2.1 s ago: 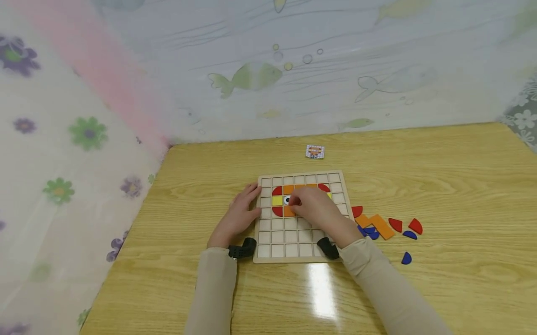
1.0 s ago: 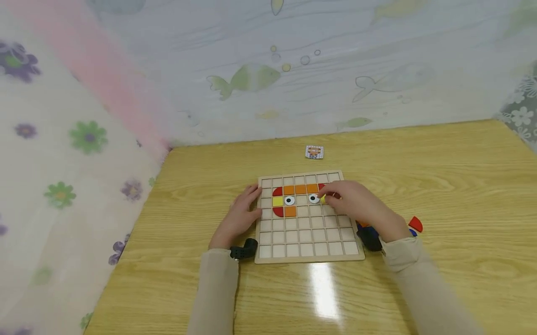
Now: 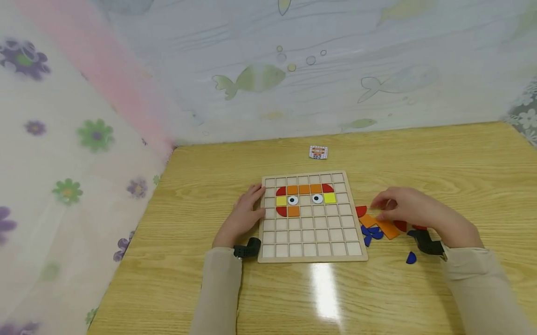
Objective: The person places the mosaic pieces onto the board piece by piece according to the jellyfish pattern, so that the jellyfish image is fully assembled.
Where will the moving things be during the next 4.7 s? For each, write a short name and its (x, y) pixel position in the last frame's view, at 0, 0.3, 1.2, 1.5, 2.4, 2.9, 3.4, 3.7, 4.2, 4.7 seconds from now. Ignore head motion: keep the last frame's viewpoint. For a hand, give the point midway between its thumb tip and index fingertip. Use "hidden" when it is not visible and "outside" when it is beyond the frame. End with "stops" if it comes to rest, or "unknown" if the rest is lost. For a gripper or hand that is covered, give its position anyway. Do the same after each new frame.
orange square tile: (382, 221) (381, 220) (376, 209) (374, 209) (352, 196) (334, 187) (312, 202) (307, 207) stops
right hand: (371, 213) (373, 220) (372, 210) (369, 209) (347, 192) (328, 184) (308, 197) (304, 202) (303, 208) (309, 204)

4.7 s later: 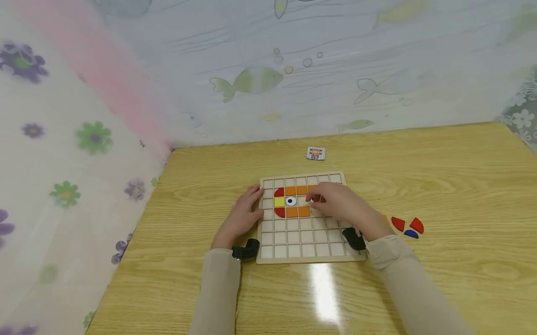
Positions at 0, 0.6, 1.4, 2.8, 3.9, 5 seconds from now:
orange square tile: hidden hidden (380, 220) (363, 197) (323, 206) (317, 211)
right hand: (307, 204) (340, 205) (370, 216) (355, 201) (319, 202) (329, 199)

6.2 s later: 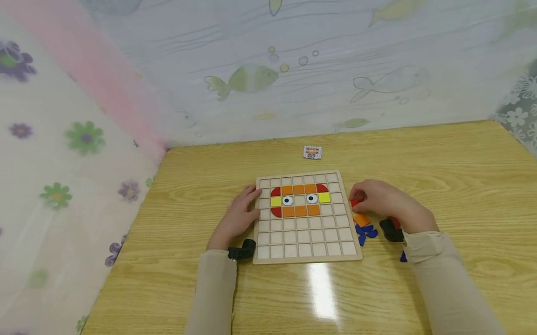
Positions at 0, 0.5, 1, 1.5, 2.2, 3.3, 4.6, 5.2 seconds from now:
red quarter-circle tile: (356, 203) (355, 202) (355, 201) (349, 201) (330, 206) (324, 208) stops
right hand: (349, 206) (348, 205) (348, 205) (343, 199) (326, 203) (319, 211) (348, 204) (356, 220)

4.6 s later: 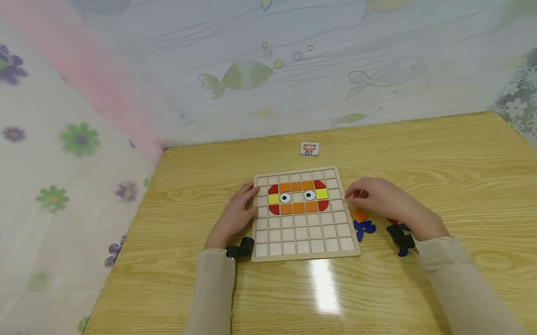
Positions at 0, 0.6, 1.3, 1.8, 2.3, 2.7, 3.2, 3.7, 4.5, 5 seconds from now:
orange square tile: (359, 215) (359, 214) (359, 212) (354, 206) (335, 205) (323, 206) (308, 212) (301, 219) stops
right hand: (345, 201) (353, 216) (354, 212) (346, 206) (327, 202) (316, 203) (302, 208) (298, 216) (301, 213) (331, 205)

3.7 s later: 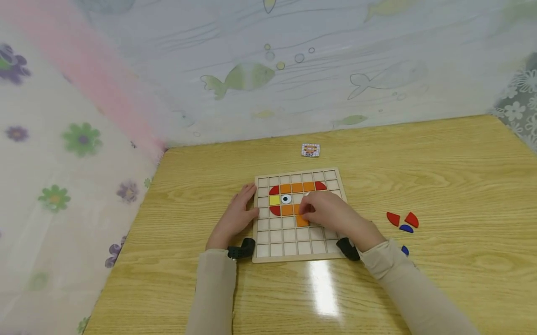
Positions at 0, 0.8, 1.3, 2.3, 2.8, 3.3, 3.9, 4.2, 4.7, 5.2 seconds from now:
red quarter-circle tile: (412, 220) (412, 220) (412, 220) (412, 220) (405, 214) (390, 209) (389, 206) (384, 205) (363, 198) (334, 201)
right hand: (299, 217) (302, 214) (332, 206) (406, 207) (399, 214) (387, 210) (384, 206) (380, 206) (357, 199) (328, 199)

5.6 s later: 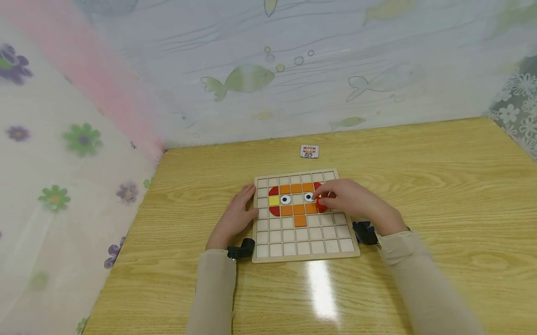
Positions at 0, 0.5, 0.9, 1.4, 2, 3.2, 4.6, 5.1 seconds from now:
red quarter-circle tile: (320, 202) (314, 213) (313, 220) stops
red quarter-circle tile: (387, 220) (387, 220) (387, 220) (387, 220) hidden (384, 220) (364, 198) (323, 205)
right hand: (314, 200) (309, 210) (307, 217) (307, 217) (320, 205) (376, 221) (355, 203) (320, 208)

